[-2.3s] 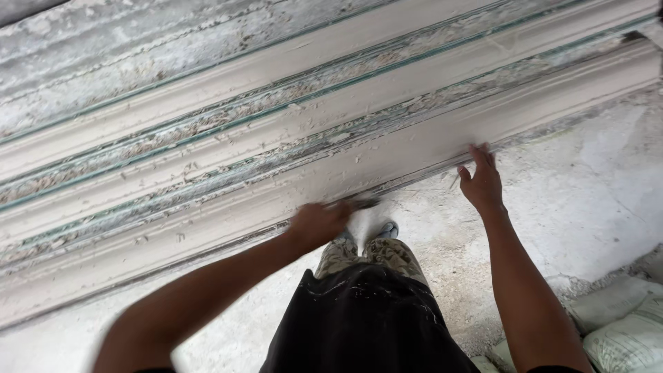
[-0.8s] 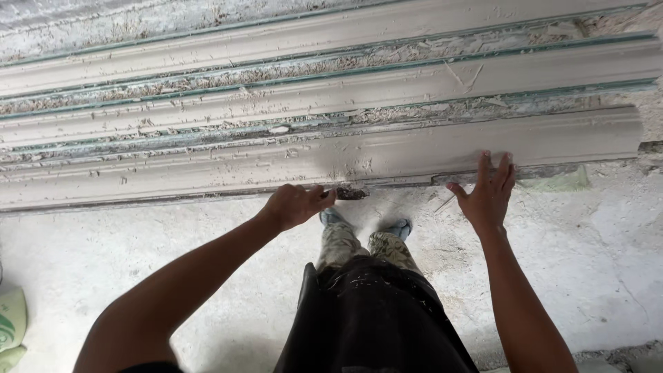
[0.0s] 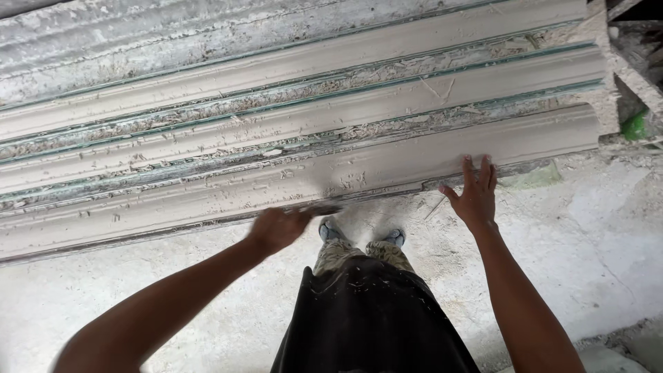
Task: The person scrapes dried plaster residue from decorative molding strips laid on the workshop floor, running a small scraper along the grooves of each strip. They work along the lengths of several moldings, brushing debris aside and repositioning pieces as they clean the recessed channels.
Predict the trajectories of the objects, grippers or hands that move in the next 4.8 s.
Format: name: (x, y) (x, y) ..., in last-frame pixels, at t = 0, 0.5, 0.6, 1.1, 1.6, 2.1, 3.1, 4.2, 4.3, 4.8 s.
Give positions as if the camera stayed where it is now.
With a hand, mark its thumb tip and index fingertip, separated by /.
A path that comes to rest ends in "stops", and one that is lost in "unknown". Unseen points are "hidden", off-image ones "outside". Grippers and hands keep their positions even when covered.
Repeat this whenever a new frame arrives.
small metal scraper with purple handle: (321, 210) (358, 203) (393, 196) (401, 194) (392, 196) (422, 190) (329, 195) (522, 168) (548, 166) (392, 250)
left hand: (316, 218)/(329, 204) (343, 211)/(349, 201) (358, 206)/(367, 195) (377, 205)/(384, 194) (378, 204)/(383, 195) (394, 198)/(402, 188) (315, 206)/(328, 193) (503, 189)/(517, 168) (538, 188)/(549, 165) (362, 251)/(353, 237)
right hand: (434, 185)/(466, 150) (439, 184)/(466, 149) (439, 185)/(466, 150) (441, 186)/(465, 151) (441, 184)/(467, 149) (442, 186)/(467, 150) (445, 187)/(469, 151) (537, 204)/(537, 193) (543, 205)/(539, 196) (468, 227)/(471, 232)

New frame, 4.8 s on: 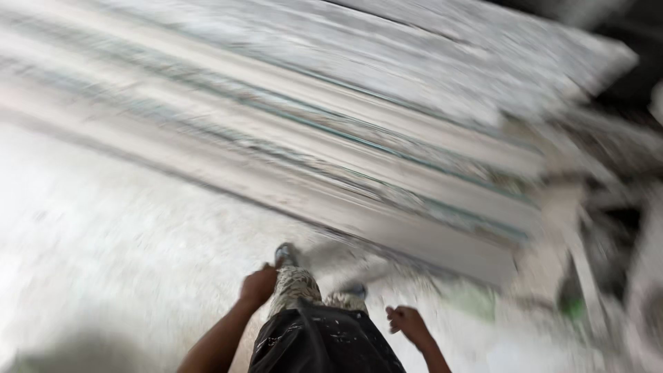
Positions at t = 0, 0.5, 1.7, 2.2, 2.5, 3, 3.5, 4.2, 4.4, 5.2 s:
small metal scraper with purple handle: (305, 286) (152, 286) outside outside outside outside outside outside outside outside
long white plaster molding strip: (280, 184) (280, 184) (280, 184) (48, 118) (34, 114) (32, 121) (22, 118) (31, 120) stops
left hand: (282, 274)/(283, 259) (160, 293)/(147, 290) outside outside outside outside outside outside outside outside
right hand: (382, 304)/(384, 311) (251, 239)/(263, 247) outside outside outside outside outside outside (31, 125)/(57, 117) (20, 123)/(68, 128)

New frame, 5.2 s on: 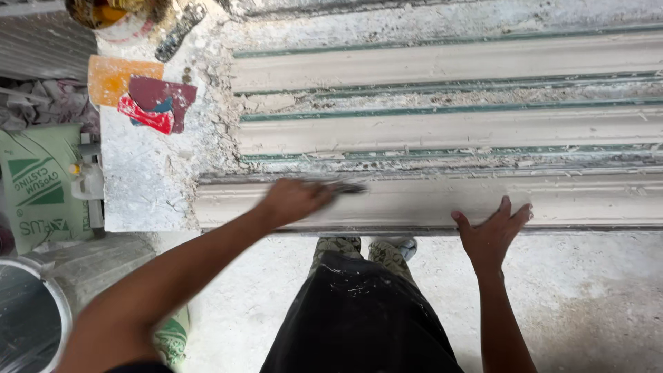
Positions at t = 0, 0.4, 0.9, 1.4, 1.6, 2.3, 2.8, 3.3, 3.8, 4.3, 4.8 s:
small metal scraper with purple handle: (343, 189) (258, 188) (404, 183) (356, 169) (356, 168) (471, 166) (527, 176) (538, 181) (438, 164) (653, 167) outside
long white plaster molding strip: (445, 203) (445, 202) (454, 203) (452, 200) (459, 196) (507, 195) (523, 202) (533, 198) (515, 195) (598, 198) (639, 211)
left hand: (307, 201)/(327, 191) (244, 197)/(268, 185) (378, 192)/(390, 181) (333, 171)/(329, 172) (338, 175)/(336, 166) (453, 172)/(466, 158) (497, 179)/(506, 171) (511, 185)/(529, 176) (430, 173)/(428, 160) (632, 174)/(635, 163) outside
right hand: (451, 215)/(507, 200) (485, 212)/(549, 194) (486, 213)/(551, 195) (486, 211)/(550, 193) (495, 208)/(561, 192) (523, 202)/(604, 197) (511, 204)/(584, 202) (507, 205)/(579, 203) (504, 205)/(578, 204) (521, 217)/(568, 208) (632, 208)/outside

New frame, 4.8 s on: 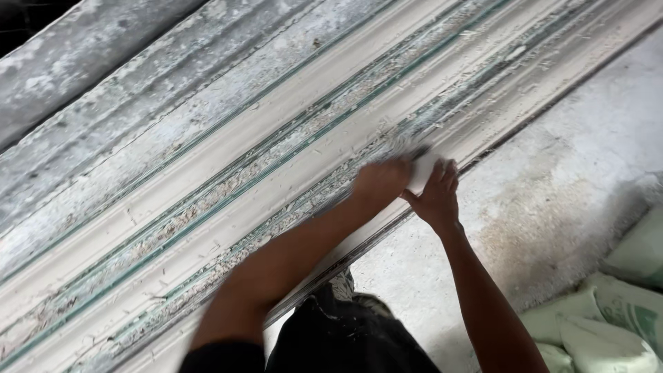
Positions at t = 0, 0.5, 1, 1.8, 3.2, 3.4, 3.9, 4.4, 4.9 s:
small metal scraper with purple handle: (412, 155) (289, 227) (451, 95) (391, 156) (496, 63) (398, 131) (495, 63) (512, 62) (530, 43)
long white plaster molding strip: (399, 192) (391, 195) (416, 162) (409, 169) (464, 126) (481, 114) (478, 117) (468, 128) (498, 100)
left hand: (400, 184)/(402, 164) (279, 249)/(272, 232) (440, 114)/(435, 107) (380, 179)/(385, 162) (477, 85)/(483, 69) (404, 140)/(392, 135) (486, 78)/(478, 77) (490, 85)/(496, 64) (513, 68)/(510, 60)
right hand: (396, 190)/(441, 154) (441, 175)/(481, 143) (476, 136)/(497, 108) (506, 114)/(543, 73) (540, 90)/(539, 76) (576, 52)/(614, 8) (575, 59)/(608, 19) (572, 65)/(608, 22) (575, 64)/(609, 25)

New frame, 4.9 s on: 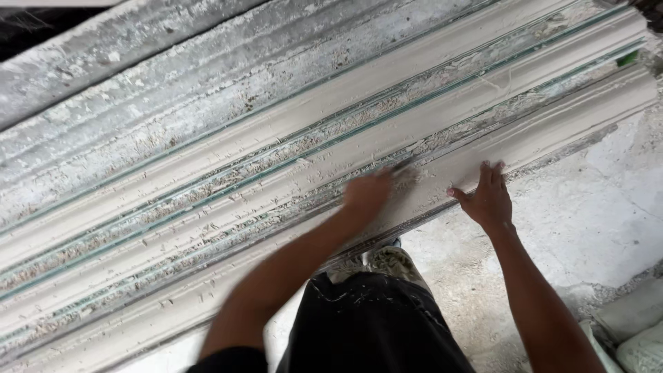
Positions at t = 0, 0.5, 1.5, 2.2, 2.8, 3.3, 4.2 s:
small metal scraper with purple handle: (399, 167) (370, 183) (466, 152) (420, 170) (405, 176) (337, 194) (469, 132)
long white plaster molding strip: (363, 212) (372, 213) (382, 209) (398, 203) (395, 204) (381, 207) (401, 199)
left hand: (379, 187)/(381, 177) (353, 202)/(352, 191) (448, 168)/(448, 160) (403, 183)/(411, 168) (384, 189)/(397, 177) (331, 207)/(328, 199) (444, 151)/(440, 146)
right hand: (447, 191)/(487, 160) (446, 190)/(488, 156) (454, 194)/(471, 168) (507, 150)/(545, 115) (509, 148)/(547, 112) stops

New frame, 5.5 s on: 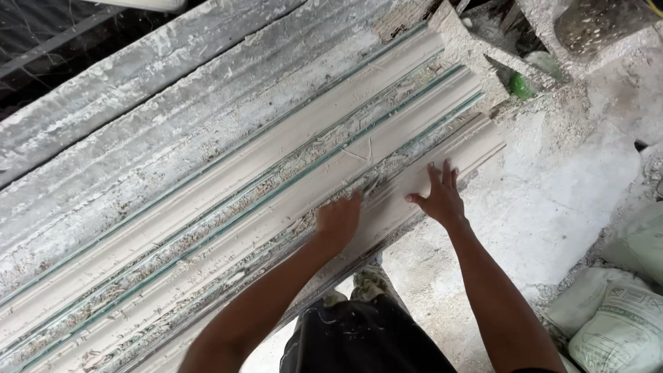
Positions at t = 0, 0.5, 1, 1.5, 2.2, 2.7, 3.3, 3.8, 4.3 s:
small metal scraper with purple handle: (368, 188) (382, 191) (410, 168) (429, 153) (444, 145) (378, 196) outside outside outside
long white plaster molding strip: (326, 254) (343, 248) (349, 242) (354, 233) (362, 232) (96, 349) stops
left hand: (353, 212)/(354, 197) (353, 212)/(369, 192) (377, 187)/(392, 172) (421, 156)/(431, 150) (439, 147)/(439, 148) (377, 209)/(374, 191) outside outside outside
right hand: (404, 198)/(431, 159) (398, 208)/(428, 170) (420, 202)/(443, 173) (460, 170)/(482, 151) (464, 173)/(483, 158) (468, 163)/(497, 131) (228, 290)/(238, 285) outside outside

